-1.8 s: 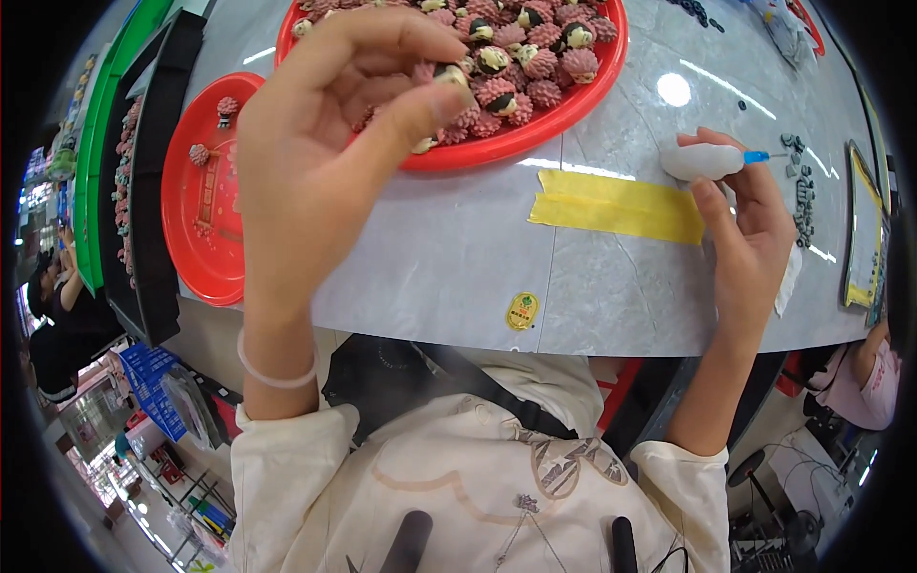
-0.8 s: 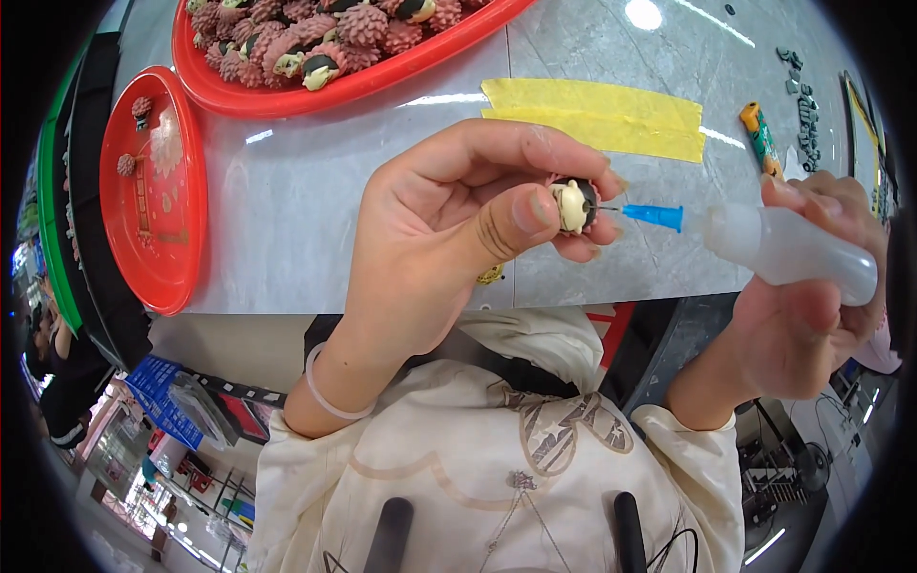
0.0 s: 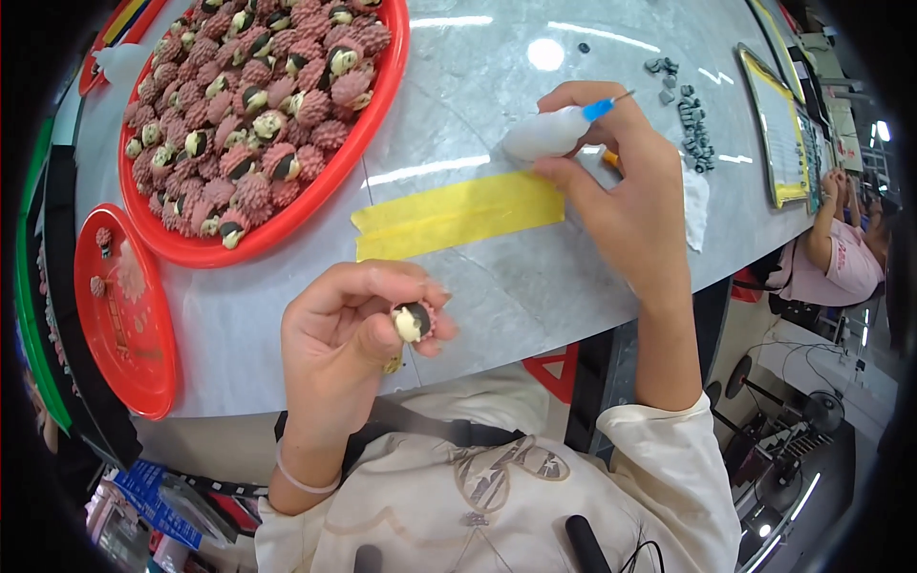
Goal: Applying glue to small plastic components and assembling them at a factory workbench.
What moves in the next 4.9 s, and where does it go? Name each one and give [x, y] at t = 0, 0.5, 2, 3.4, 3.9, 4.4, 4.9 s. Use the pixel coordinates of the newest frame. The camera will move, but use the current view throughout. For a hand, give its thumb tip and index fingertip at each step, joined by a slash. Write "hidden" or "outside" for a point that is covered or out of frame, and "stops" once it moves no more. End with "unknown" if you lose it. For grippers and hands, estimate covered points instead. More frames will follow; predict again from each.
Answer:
glue bottle with blue needle tip: [552, 133] [549, 131] [549, 131] [586, 226] [500, 289] [562, 318] [540, 135]
pink-haired figurine head: [413, 321] [429, 320] [468, 290] [99, 300] stops
pink-haired figurine head: hidden hidden hidden [429, 293] [426, 293] [422, 296] [390, 321]
small grey-blue figurine body: hidden [683, 113] [446, 314] hidden hidden hidden hidden
left hand: [389, 334]/[408, 292] [391, 331]/[416, 282] [430, 342]/[418, 277] [371, 328]/[390, 269] [366, 330]/[398, 256] [365, 327]/[398, 259] [359, 337]/[385, 285]
right hand: [580, 152]/[582, 107] [698, 118]/[682, 98] [447, 334]/[456, 295] [647, 247]/[620, 156] [636, 291]/[602, 176] [661, 332]/[668, 224] [582, 154]/[580, 116]

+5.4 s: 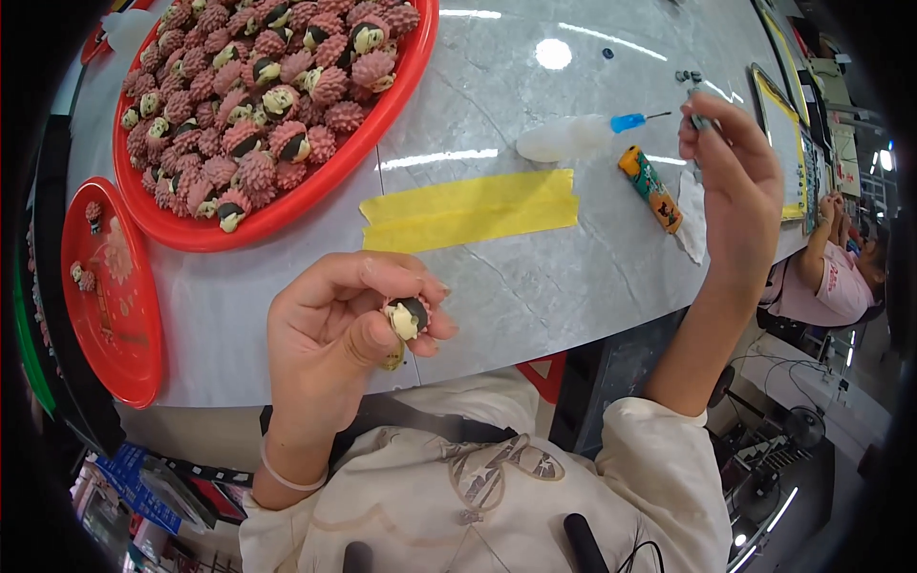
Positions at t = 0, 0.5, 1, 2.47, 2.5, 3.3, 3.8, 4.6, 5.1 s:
glue bottle with blue needle tip: [567, 139] [567, 139] [567, 139] [555, 142] [556, 141] [587, 283] [535, 340] [560, 130] [560, 130]
pink-haired figurine head: [407, 317] [444, 302] [469, 301] [95, 231] stops
pink-haired figurine head: hidden hidden hidden [281, 106] [284, 106] [445, 261] [453, 270] [394, 308] [413, 297]
small grey-blue figurine body: [698, 120] [626, 238] [531, 293] [97, 213] stops
left hand: [385, 333]/[404, 279] [404, 332]/[419, 268] [400, 346]/[409, 268] [230, 151]/[230, 117] [229, 157]/[228, 122] [372, 316]/[407, 241] [387, 308]/[420, 243] [391, 321]/[414, 272] [390, 323]/[415, 266]
right hand: [708, 136]/[699, 102] [622, 270]/[595, 222] [469, 361]/[494, 321] [613, 144]/[610, 102] [596, 148]/[594, 104] [685, 288]/[642, 184] [647, 363]/[660, 221] [706, 154]/[709, 141] [721, 212]/[701, 181]

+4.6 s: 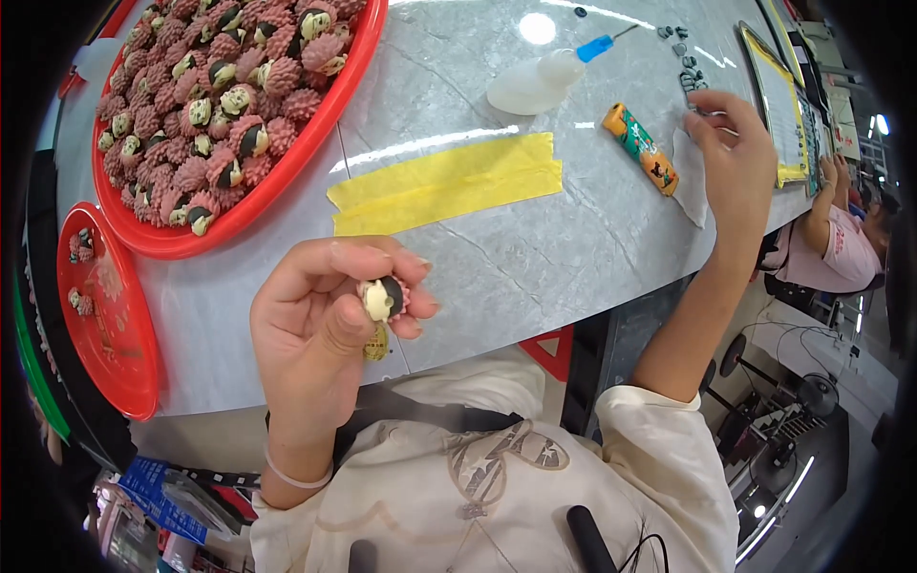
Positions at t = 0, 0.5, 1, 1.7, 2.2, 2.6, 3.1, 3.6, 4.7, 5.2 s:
glue bottle with blue needle tip: [536, 83] [536, 83] [536, 83] [536, 83] [536, 83] [536, 83] [618, 182] [548, 262] [551, 83] [551, 83]
pink-haired figurine head: [383, 298] [401, 284] [459, 261] [483, 274] [190, 298] [78, 310] stops
pink-haired figurine head: hidden hidden hidden hidden hidden hidden [428, 255] [431, 258] [379, 298] [392, 283]
small grey-blue figurine body: hidden [696, 168] [590, 234] [540, 262] [241, 297] [79, 322] stops
left hand: [349, 313]/[380, 260] [348, 316]/[379, 254] [357, 324]/[386, 241] [403, 352]/[383, 274] [96, 276]/[78, 219] [202, 174]/[191, 125] [347, 313]/[357, 212] [345, 315]/[380, 229] [358, 322]/[378, 259] [352, 318]/[378, 248]
right hand: [695, 112]/[697, 98] [714, 168]/[689, 136] [517, 309]/[519, 234] [446, 306]/[461, 288] [684, 239]/[676, 170] [619, 110]/[623, 64] [670, 204]/[619, 117] [654, 276]/[623, 148] [701, 135]/[705, 119] [699, 204]/[665, 160]

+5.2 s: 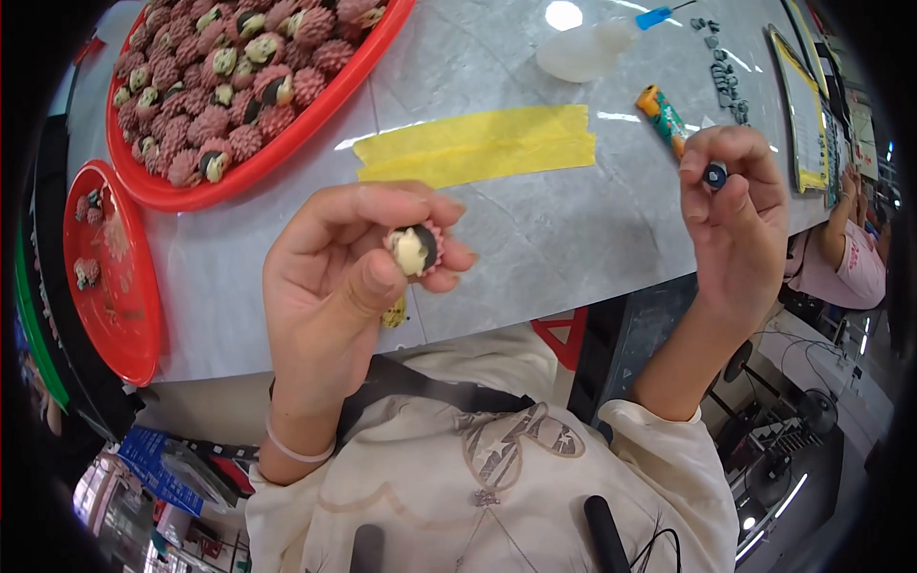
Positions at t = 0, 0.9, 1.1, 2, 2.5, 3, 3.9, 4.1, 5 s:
glue bottle with blue needle tip: [586, 50] [586, 50] [586, 50] [586, 50] [591, 62] [695, 170] [645, 229] [650, 248] [590, 61]
pink-haired figurine head: [415, 249] [498, 246] [502, 248] [82, 249] stops
pink-haired figurine head: hidden hidden hidden [219, 158] [245, 179] [415, 238] [414, 240] stops
small grey-blue figurine body: [714, 176] [528, 252] [521, 250] [55, 272] hidden hidden hidden hidden hidden
left hand: [383, 267]/[413, 198] [431, 298]/[419, 210] [454, 312]/[425, 227] [218, 176]/[209, 130] [249, 204]/[223, 130] [391, 250]/[421, 181] [373, 245]/[430, 180] [374, 248]/[431, 182] [376, 265]/[424, 194]
right hand: [741, 186]/[708, 141] [479, 297]/[515, 256] [476, 287]/[510, 246] [731, 148]/[713, 106] [607, 80]/[610, 40] [734, 203]/[680, 115] [712, 290]/[685, 148] [723, 318]/[710, 179] [715, 140]/[729, 106]

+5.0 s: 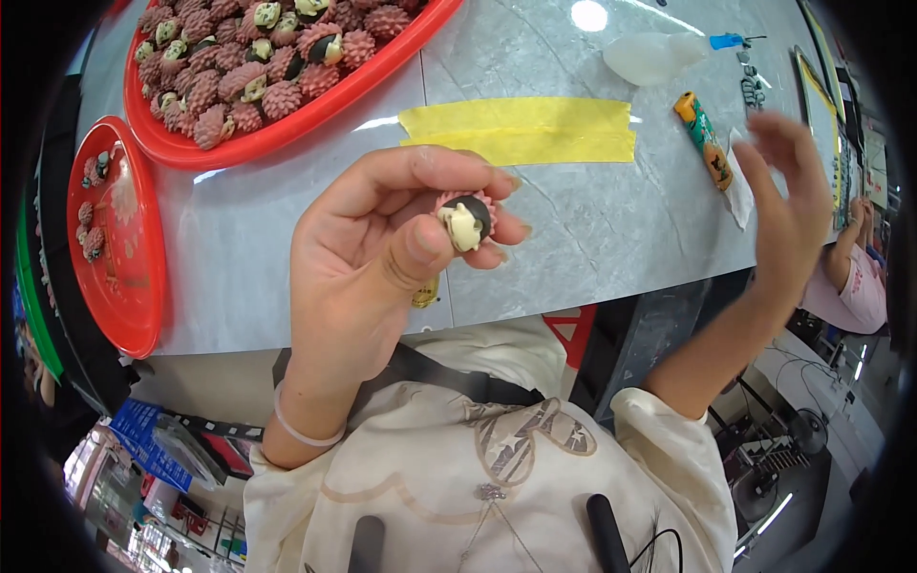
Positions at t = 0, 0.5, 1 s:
pink-haired figurine head: [466, 221] [482, 242] hidden
white tissue: [739, 183] [761, 191] [541, 188]
left hand: [430, 234]/[472, 169] [461, 254]/[479, 171] [469, 252]/[464, 198]
right hand: [741, 147]/[756, 116] [782, 195]/[793, 177] [559, 283]/[544, 235]

